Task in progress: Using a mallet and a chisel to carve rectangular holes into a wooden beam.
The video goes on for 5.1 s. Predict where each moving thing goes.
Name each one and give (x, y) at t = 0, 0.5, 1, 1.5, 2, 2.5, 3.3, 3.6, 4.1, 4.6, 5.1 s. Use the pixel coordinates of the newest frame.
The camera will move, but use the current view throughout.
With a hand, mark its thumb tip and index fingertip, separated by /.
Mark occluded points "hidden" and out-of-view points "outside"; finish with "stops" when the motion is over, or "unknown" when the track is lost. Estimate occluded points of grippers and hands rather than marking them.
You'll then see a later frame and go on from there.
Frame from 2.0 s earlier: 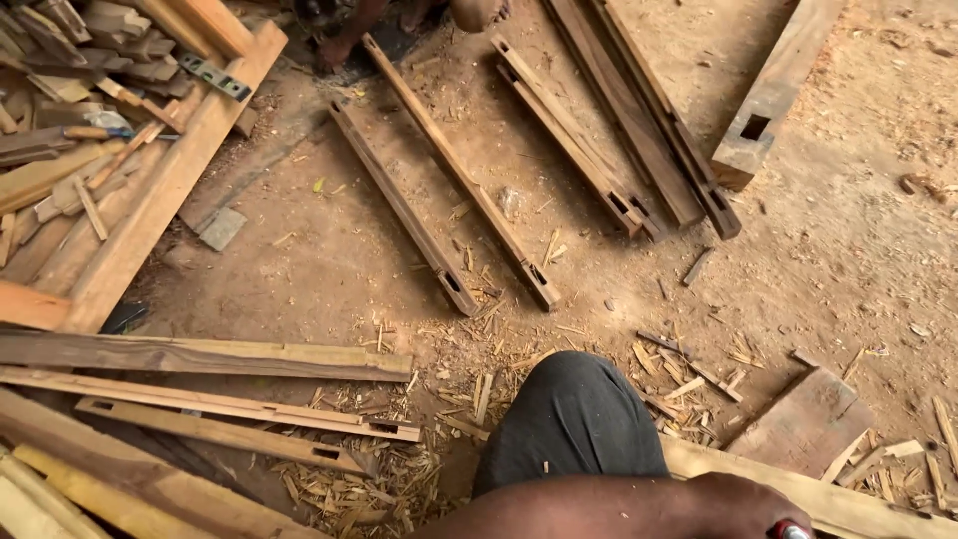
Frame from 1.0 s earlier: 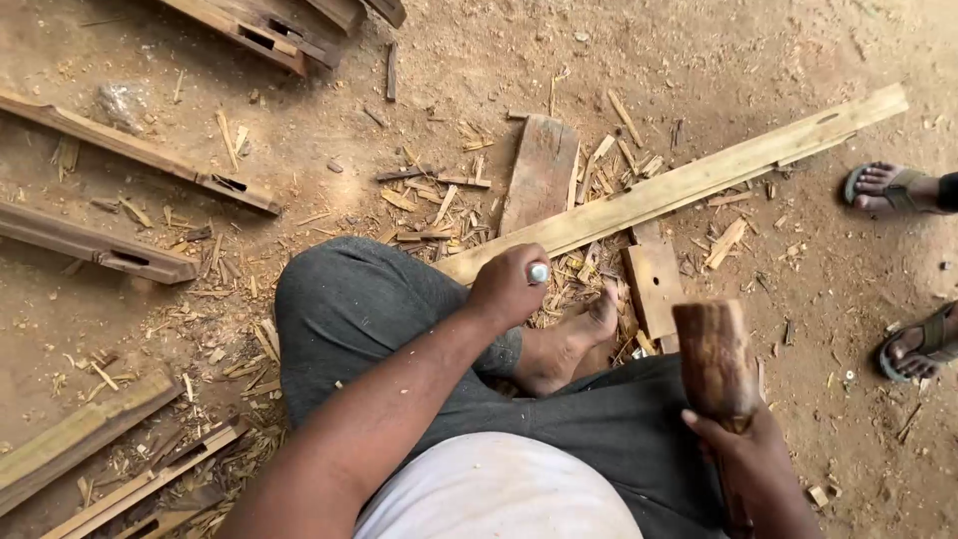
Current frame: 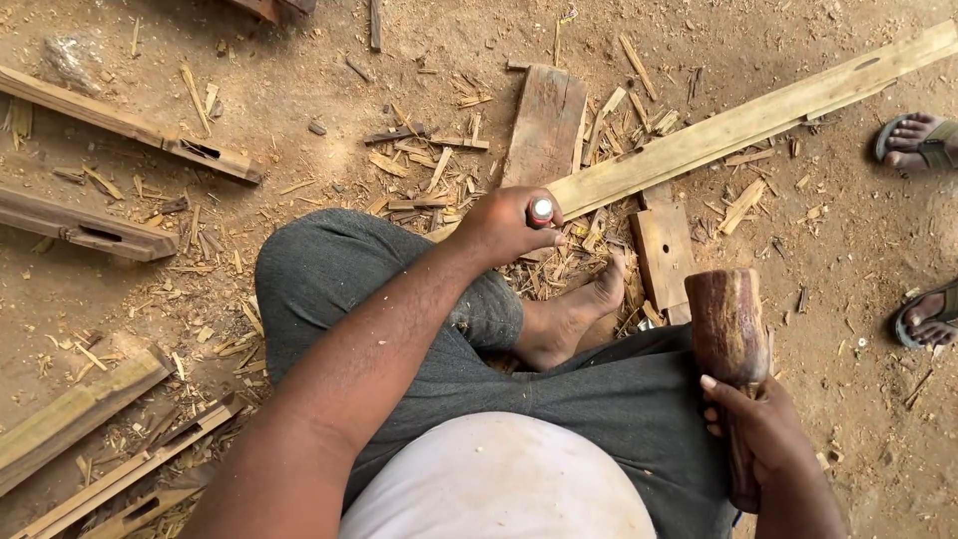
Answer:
chisel with red and black handle: (540, 213) (544, 225) (547, 236) (523, 227) (514, 200) (524, 222) (519, 237) (501, 226) (504, 211) (508, 196) (524, 238)
wooden mallet: (730, 359) (727, 364) (713, 354) (633, 288) (735, 374) (724, 358) (682, 317) (640, 284) (607, 296) (706, 373) (718, 371)
left hand: (563, 243)/(553, 225) (563, 256)/(549, 225) (560, 258)/(552, 230) (533, 239)/(525, 233) (511, 223)/(527, 195) (522, 235)/(536, 219) (534, 245)/(533, 231) (527, 248)/(524, 229) (542, 257)/(535, 229) (517, 203)/(513, 184) (537, 251)/(540, 237)
right hand: (705, 386)/(717, 378) (701, 387)/(714, 377) (685, 387)/(707, 365) (614, 355)/(660, 290) (695, 403)/(716, 393) (692, 392)/(711, 385) (659, 383)/(713, 336) (622, 363)/(676, 283) (595, 340)/(656, 270) (688, 430)/(736, 390) (693, 403)/(718, 388)

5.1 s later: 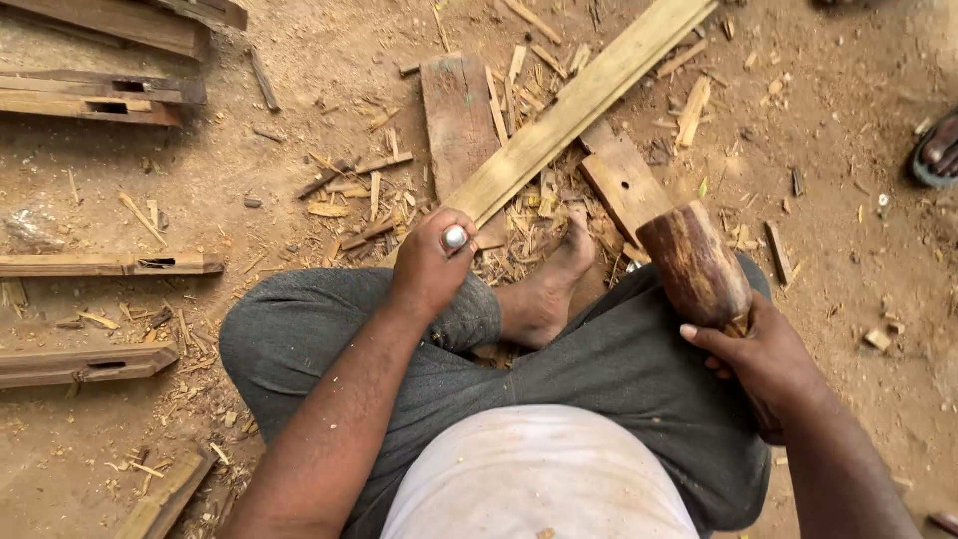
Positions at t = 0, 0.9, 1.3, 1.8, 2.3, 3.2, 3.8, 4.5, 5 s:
chisel with red and black handle: (454, 238) (436, 221) (429, 214) (436, 225) (452, 248) (463, 237) (448, 201) (467, 239) (432, 210)
wooden mallet: (704, 292) (506, 253) (681, 281) (710, 278) (708, 279) (550, 273) (692, 274) (659, 269) (581, 263)
left hand: (472, 245)/(468, 231) (475, 246)/(468, 228) (436, 234)/(439, 206) (472, 235)/(461, 219) (476, 256)/(472, 247) (488, 238)/(487, 231) (471, 205)/(467, 192) (479, 246)/(481, 234) (446, 214)/(435, 196)
right hand: (684, 334)/(715, 308) (560, 306)/(561, 233) (667, 351)/(708, 299) (688, 327)/(720, 297) (686, 324)/(719, 291) (590, 338)/(594, 254) (674, 335)/(708, 312) (646, 336)/(694, 279) (590, 333)/(620, 272)

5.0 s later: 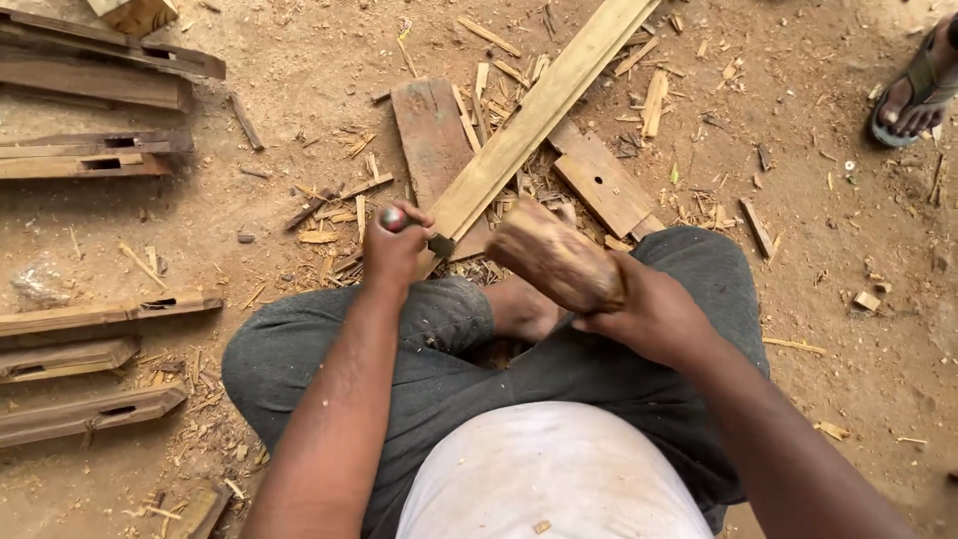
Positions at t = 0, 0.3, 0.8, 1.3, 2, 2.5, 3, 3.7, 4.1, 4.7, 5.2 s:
chisel with red and black handle: (413, 229) (415, 213) (424, 226) (500, 254) (678, 286) (659, 286) (658, 277) (665, 274) (621, 287) (432, 158) (406, 192)
wooden mallet: (558, 260) (694, 272) (695, 267) (672, 245) (712, 263) (692, 256) (692, 246) (695, 236) (638, 242) (646, 235) (639, 234)
long pale yellow beam: (539, 114) (539, 114) (539, 114) (539, 114) (599, 55) (591, 60) (605, 40) (539, 47) stops
left hand: (428, 230)/(415, 215) (423, 214)/(404, 196) (448, 240)/(444, 223) (528, 271)/(511, 254) (435, 256)/(406, 232) (444, 233)/(438, 216) (459, 247)/(446, 226) (509, 232)/(499, 214) (608, 266)/(597, 258) (453, 150)/(443, 148) (430, 169)/(428, 184)
right hand: (574, 327)/(598, 264) (679, 341)/(714, 299) (677, 317)/(711, 296) (642, 303)/(636, 266) (703, 314)/(699, 311) (687, 297)/(681, 293) (687, 290)/(684, 281) (689, 281)/(688, 277) (654, 302)/(647, 281) (649, 265)/(649, 265) (639, 265)/(640, 265)

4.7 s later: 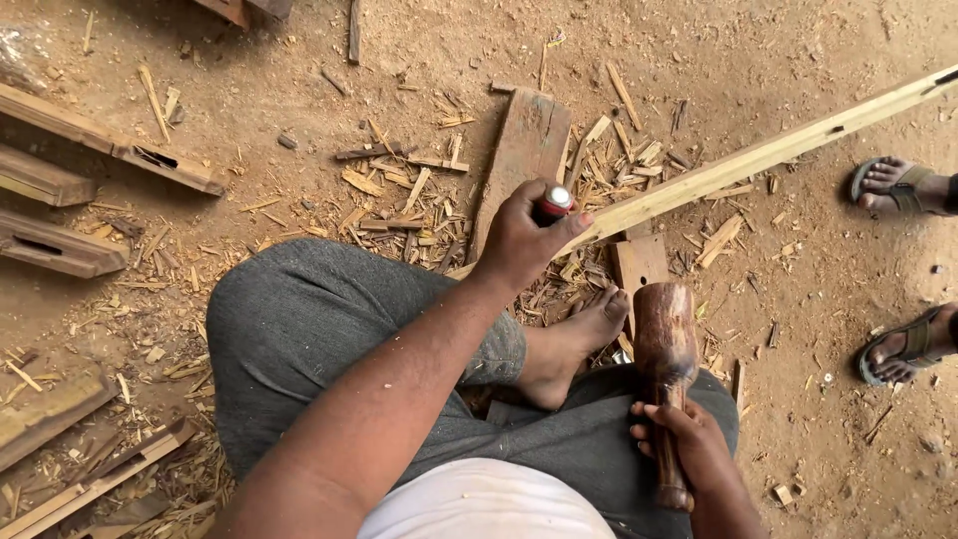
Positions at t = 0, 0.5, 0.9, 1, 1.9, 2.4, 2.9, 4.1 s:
chisel with red and black handle: (554, 205) (504, 218) (518, 219) (524, 221) (536, 252) (532, 261) (488, 180) (615, 331)
wooden mallet: (665, 374) (661, 371) (662, 373) (661, 368) (767, 349) (654, 292) (705, 432) (645, 328)
left hand: (586, 216)/(566, 200) (547, 216)/(528, 223) (560, 218)/(530, 229) (566, 228)/(536, 237) (579, 266)/(552, 269) (563, 280)/(564, 268) (508, 161)/(490, 182) (602, 178)/(585, 165)
right hand: (656, 404)/(649, 400) (648, 401)/(643, 397) (650, 402)/(643, 396) (649, 399)/(642, 394) (684, 403)/(708, 355) (618, 385)/(689, 311) (665, 466)/(693, 440) (628, 370)/(617, 351)

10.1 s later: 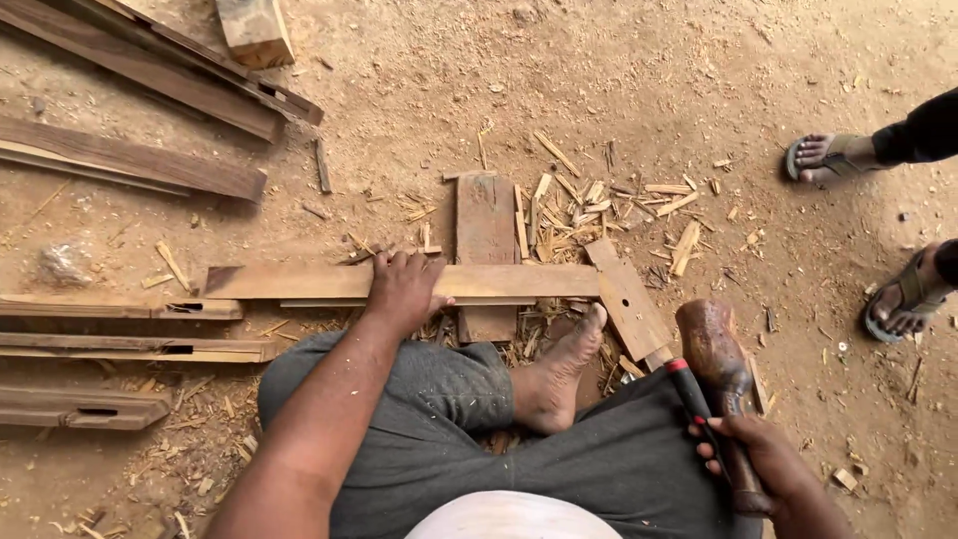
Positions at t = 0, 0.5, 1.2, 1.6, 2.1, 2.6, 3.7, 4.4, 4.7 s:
chisel with red and black handle: (693, 400) (683, 386) (669, 375) (675, 379) (678, 378) (587, 369) (508, 286) (508, 292) (503, 295)
wooden mallet: (721, 386) (714, 377) (696, 358) (702, 363) (711, 365) (619, 355) (659, 325) (680, 305) (622, 305)
short light brown beam: (404, 283) (448, 295) (541, 274) (516, 283) (512, 287) (537, 275) stops
left hand: (450, 303)/(439, 256) (469, 304)/(463, 259) (473, 296)/(480, 249) (449, 319)/(439, 289) (457, 324)/(436, 281) (579, 331)/(580, 349) (515, 308)/(520, 295) stops
right hand: (717, 419)/(704, 423) (706, 407)/(694, 408) (698, 397)/(684, 398) (702, 400)/(690, 401) (705, 402)/(693, 402) (622, 410)/(610, 381) (666, 353)/(638, 352) (617, 382)/(647, 338) (582, 357)/(613, 313)

